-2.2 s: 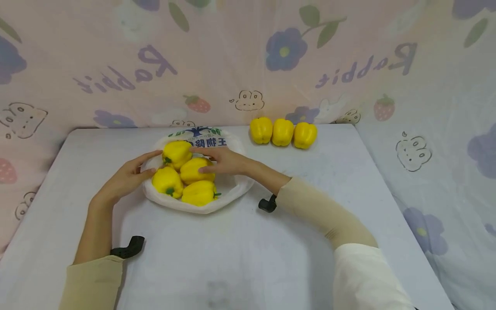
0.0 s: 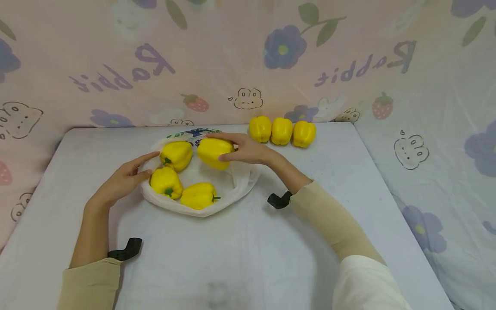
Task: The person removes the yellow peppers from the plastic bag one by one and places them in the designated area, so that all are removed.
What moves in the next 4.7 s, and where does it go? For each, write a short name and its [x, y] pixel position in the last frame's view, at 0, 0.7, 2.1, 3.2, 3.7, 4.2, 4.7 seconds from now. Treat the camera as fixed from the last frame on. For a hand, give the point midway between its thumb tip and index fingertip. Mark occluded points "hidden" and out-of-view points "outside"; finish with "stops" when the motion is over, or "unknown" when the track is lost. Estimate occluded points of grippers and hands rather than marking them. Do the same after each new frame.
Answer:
yellow bell pepper: [215, 153] [238, 148] [265, 153] [267, 153] [273, 153] stops
right hand: [213, 147] [238, 141] [267, 145] [273, 140] [275, 136] [255, 143] [228, 155]

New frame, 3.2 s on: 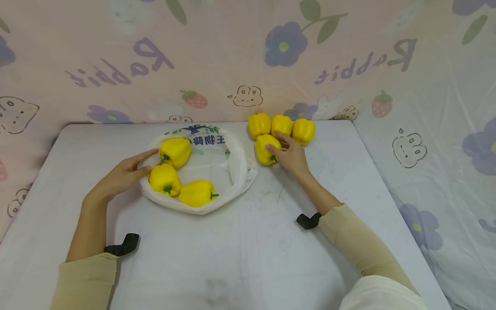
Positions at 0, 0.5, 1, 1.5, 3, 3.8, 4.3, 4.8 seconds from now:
yellow bell pepper: [197, 193] [197, 193] [197, 193] [197, 193] [195, 197] [202, 178] [217, 160] [237, 149]
right hand: [273, 137] [274, 133] [254, 140] [228, 152] [190, 198] [197, 176] [214, 155] [234, 143]

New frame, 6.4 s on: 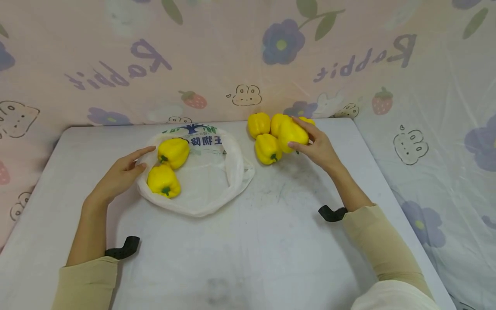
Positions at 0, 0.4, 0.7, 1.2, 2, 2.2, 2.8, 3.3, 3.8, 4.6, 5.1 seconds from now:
yellow bell pepper: [293, 137] [296, 139] [296, 141] [292, 148] [290, 151] stops
right hand: [293, 130] [296, 133] [297, 135] [293, 143] [292, 142] [292, 142] [293, 136] [274, 134] [257, 139] [222, 144] [204, 147]

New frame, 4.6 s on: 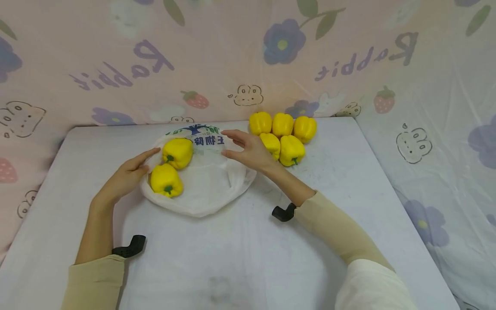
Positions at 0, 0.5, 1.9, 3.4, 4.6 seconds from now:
yellow bell pepper: [177, 153] [177, 153] [177, 153] [180, 149] [209, 137]
right hand: [223, 143] [205, 146] [186, 147] [184, 142] [215, 132]

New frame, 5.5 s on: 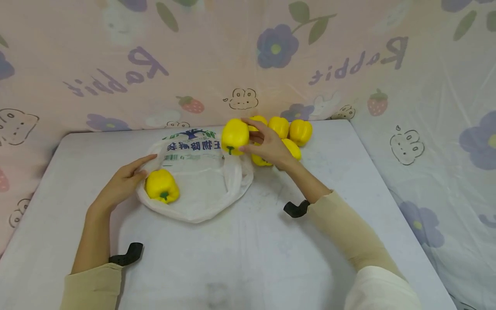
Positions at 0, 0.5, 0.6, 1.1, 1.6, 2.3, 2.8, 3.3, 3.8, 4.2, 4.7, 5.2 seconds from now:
yellow bell pepper: [235, 137] [254, 132] [258, 131] [277, 131] [297, 133] [315, 143] [314, 149] [311, 154] stops
right hand: [242, 133] [262, 129] [266, 129] [283, 128] [306, 130] [325, 139] [325, 146] [321, 152] [320, 152] [321, 151] [320, 143] [312, 141]

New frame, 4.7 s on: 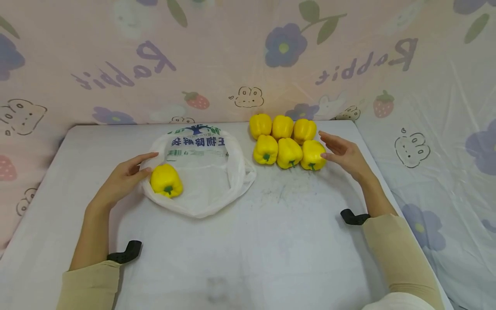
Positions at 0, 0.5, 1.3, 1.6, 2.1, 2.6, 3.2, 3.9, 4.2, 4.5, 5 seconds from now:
left hand: [155, 162] [152, 165] [152, 168] [154, 171] [157, 175] stops
right hand: [324, 143] [316, 141] [275, 146] [260, 145] [233, 149] [203, 160] [180, 170] [167, 179] [166, 178] [165, 175] [170, 174]

